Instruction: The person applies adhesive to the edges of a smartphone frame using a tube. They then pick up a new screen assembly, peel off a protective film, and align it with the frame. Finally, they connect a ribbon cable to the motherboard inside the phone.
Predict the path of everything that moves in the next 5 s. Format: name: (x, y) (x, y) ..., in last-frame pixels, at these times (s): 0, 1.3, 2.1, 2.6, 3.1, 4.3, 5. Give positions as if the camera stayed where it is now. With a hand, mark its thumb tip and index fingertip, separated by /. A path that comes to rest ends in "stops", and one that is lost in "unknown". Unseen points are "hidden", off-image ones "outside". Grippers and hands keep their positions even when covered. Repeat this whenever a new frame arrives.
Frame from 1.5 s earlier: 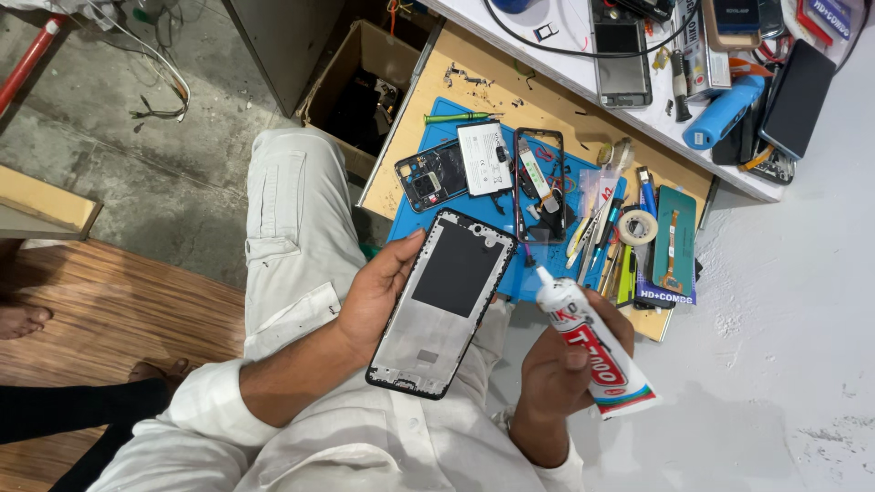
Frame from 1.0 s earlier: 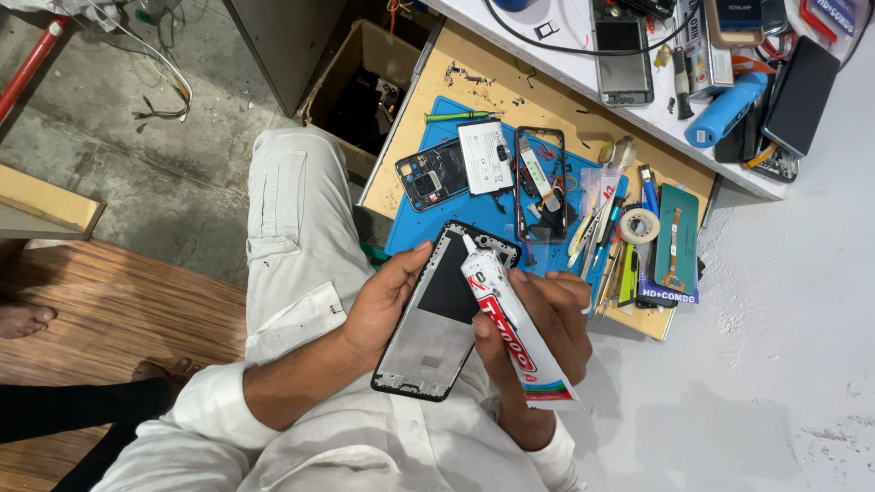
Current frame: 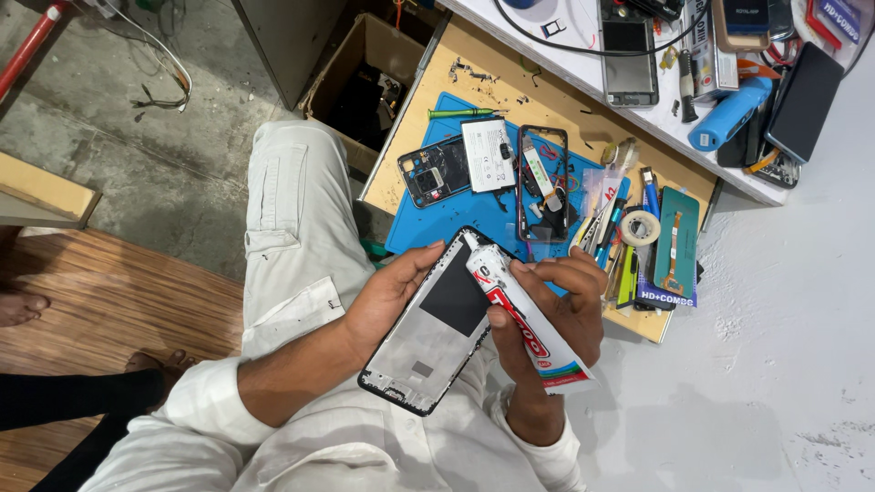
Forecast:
black and silver phone frame: (440, 323) (442, 322) (436, 329) (438, 321) (440, 314) (385, 191) (327, 176)
white and red glue tube: (526, 318) (511, 349) (500, 363) (491, 368) (452, 408) (533, 389) (473, 386)
left hand: (436, 245)/(469, 261) (445, 246)/(479, 262) (445, 250)/(480, 267) (442, 244)/(474, 256) (439, 238)/(469, 255) (301, 140)/(392, 134) (202, 167)/(322, 112)
right hand: (482, 306)/(514, 266) (468, 334)/(491, 297) (456, 340)/(477, 308) (449, 347)/(465, 315) (413, 398)/(422, 361) (527, 400)/(518, 337) (444, 387)/(466, 339)

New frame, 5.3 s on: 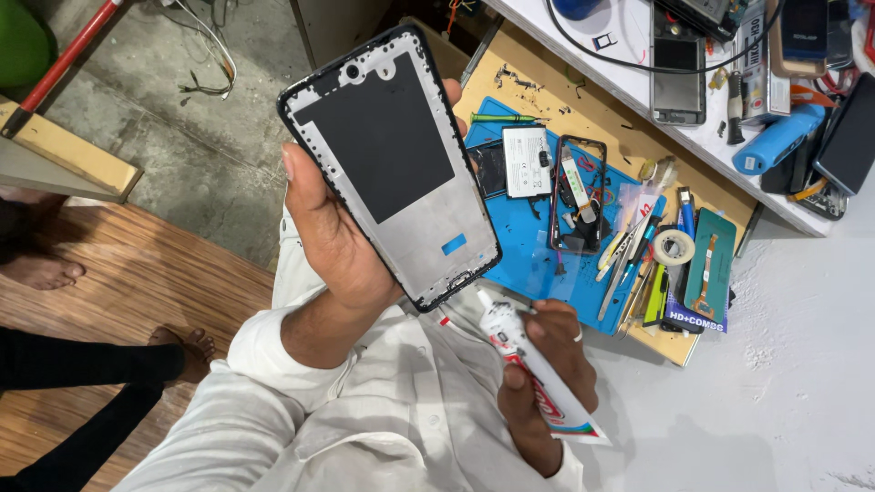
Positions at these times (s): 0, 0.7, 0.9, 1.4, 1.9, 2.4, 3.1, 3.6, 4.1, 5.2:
black and silver phone frame: (395, 171) (424, 184) (440, 189) (456, 200) (456, 211) (461, 223) (459, 236) (460, 246) (461, 257) (455, 272)
white and red glue tube: (537, 374) (560, 369) (570, 366) (566, 369) (569, 362) (576, 358) (579, 354) (587, 346) (596, 343) (627, 329)
left hand: (279, 151)/(397, 106) (336, 105)/(447, 104) (372, 97)/(473, 114) (419, 113)/(474, 119) (425, 126)/(484, 125) (440, 139)/(494, 146) (442, 153)/(496, 157) (447, 164)/(495, 168) (453, 173)/(507, 190) (453, 196)/(497, 203)
right hand: (509, 372)/(537, 324) (545, 378)/(548, 320) (556, 373)/(559, 319) (543, 380)/(546, 324) (544, 365)/(553, 310) (553, 360)/(563, 308) (555, 353)/(564, 305) (563, 346)/(575, 296) (574, 345)/(589, 295) (619, 324)/(629, 283)

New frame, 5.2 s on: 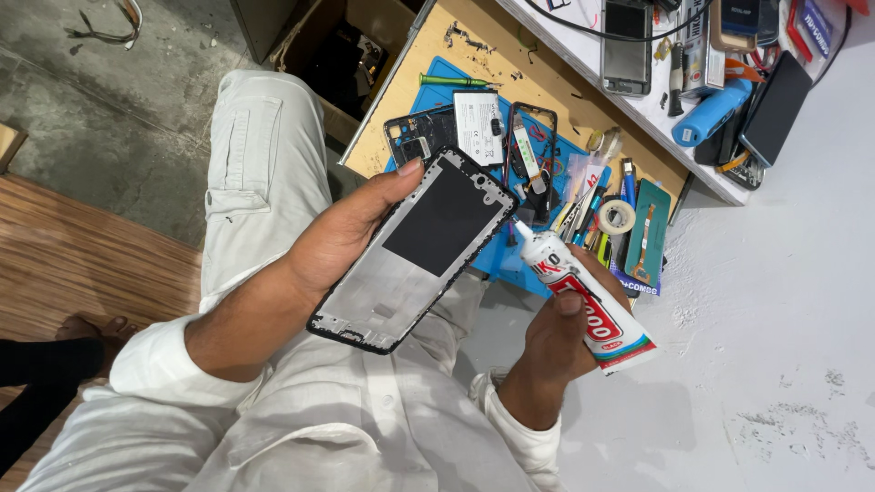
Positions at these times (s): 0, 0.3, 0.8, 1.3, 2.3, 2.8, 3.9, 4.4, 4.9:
black and silver phone frame: (413, 250) (409, 257) (409, 263) (407, 264) (391, 271) (393, 272) (420, 316) (424, 326) (423, 327)
white and red glue tube: (584, 302) (590, 303) (592, 303) (587, 302) (483, 272) (488, 284) (503, 274) (511, 283) (511, 285)
small white tube cap: hidden hidden hidden hidden hidden hidden (571, 210) (516, 251) (518, 253)
left hand: (409, 168)/(456, 176) (411, 172)/(456, 179) (415, 177)/(460, 191) (414, 181)/(459, 195) (375, 195)/(435, 226) (381, 201)/(441, 237) (419, 289)/(455, 296) (427, 308)/(455, 311) (429, 306)/(454, 314)
right hand: (576, 298)/(586, 256) (580, 301)/(590, 261) (576, 301)/(591, 260) (573, 295)/(587, 258) (450, 283)/(460, 240) (470, 269)/(481, 245) (552, 217)/(562, 201) (505, 254)/(493, 247) (505, 253)/(494, 249)

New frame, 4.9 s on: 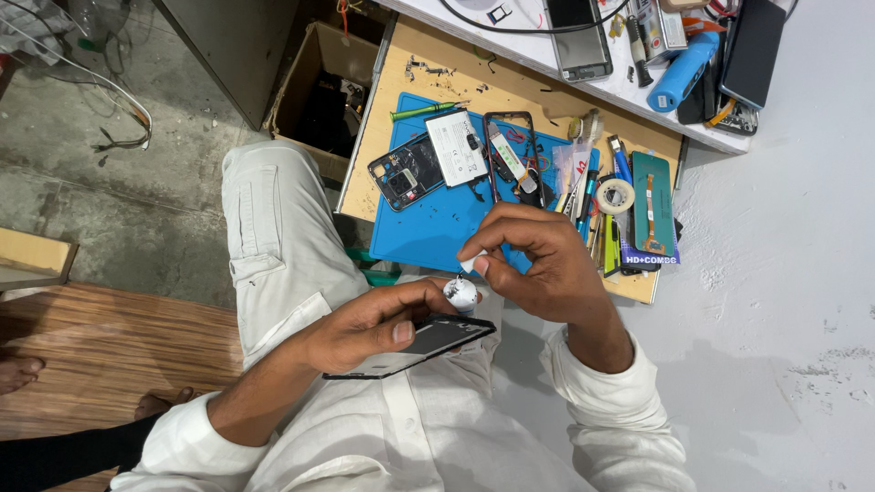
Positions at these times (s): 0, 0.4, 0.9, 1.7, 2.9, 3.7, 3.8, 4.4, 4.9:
black and silver phone frame: (414, 348) (412, 350) (412, 343) (410, 285) (384, 248) (447, 256) (445, 256) (434, 251) (441, 259)
white and red glue tube: (461, 297) (464, 299) (472, 301) (500, 268) (605, 219) stops
small white tube cap: (473, 261) (473, 269) (471, 268) (477, 202) (607, 170) stops
replacement screen with teal back: (654, 204) (654, 204) (654, 204) (654, 204) (651, 195) (542, 219) (520, 221) (501, 233) (515, 248)
left hand: (408, 328)/(449, 328) (418, 326)/(447, 331) (414, 316)/(446, 321) (381, 225)/(439, 229) (339, 184)/(408, 179) (410, 197)/(477, 197) (406, 199)/(473, 194) (397, 192)/(455, 186) (397, 204)/(472, 199)
right hand: (481, 259)/(468, 258) (483, 274)/(470, 269) (454, 285)/(475, 280) (503, 288)/(493, 282) (624, 226)/(676, 210) (520, 269)/(596, 238) (504, 270)/(574, 235) (544, 259)/(519, 245) (562, 263)/(495, 249)

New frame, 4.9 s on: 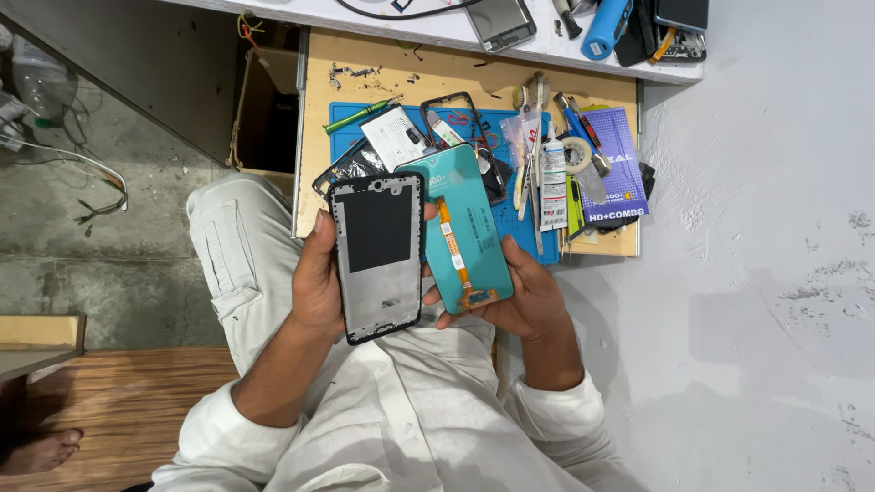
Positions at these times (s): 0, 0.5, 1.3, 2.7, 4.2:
black and silver phone frame: (379, 257) (363, 223) (392, 216) (401, 215) (350, 246)
replacement screen with teal back: (461, 228) (552, 181) (518, 212) (461, 220) (369, 232)
left hand: (316, 212)/(402, 190) (290, 175)/(367, 148) (326, 175)/(412, 141) (393, 219)/(384, 165) (344, 229)/(360, 179)
right hand: (511, 233)/(442, 234) (511, 248)/(583, 181) (505, 274)/(563, 193) (455, 295)/(513, 208) (436, 303)/(480, 222)

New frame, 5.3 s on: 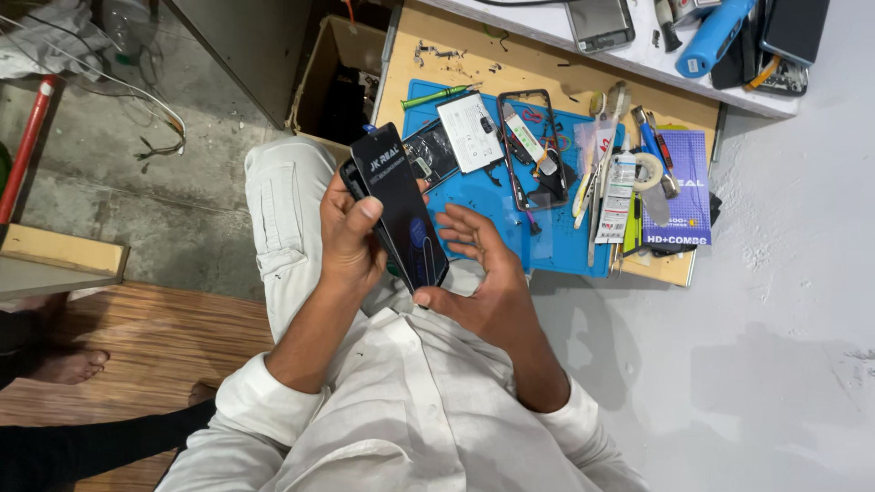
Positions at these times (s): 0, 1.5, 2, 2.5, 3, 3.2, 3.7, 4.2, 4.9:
black and silver phone frame: (383, 225) (308, 218) (306, 215) (304, 209) (306, 211) (305, 213) (354, 205) (346, 201) (365, 196)
replacement screen with teal back: (401, 210) (323, 199) (318, 195) (317, 190) (317, 194) (315, 196) (364, 186) (353, 182) (371, 183)
clear plastic film: (530, 236) (530, 236) (530, 236) (531, 229) (540, 232) (546, 237) (557, 258) (480, 286) (419, 311)
left hand: (377, 200)/(383, 165) (294, 199)/(309, 170) (280, 185)/(303, 160) (277, 181)/(306, 146) (279, 183)/(305, 150) (277, 185)/(306, 153) (310, 176)/(367, 131) (280, 179)/(374, 122) (317, 188)/(397, 135)
right hand: (416, 300)/(452, 207) (574, 245)/(598, 227) (546, 249)/(575, 224) (523, 240)/(555, 204) (544, 239)/(546, 215) (552, 242)/(541, 221) (548, 254)/(564, 234) (486, 282)/(492, 290) (432, 310)/(437, 321)

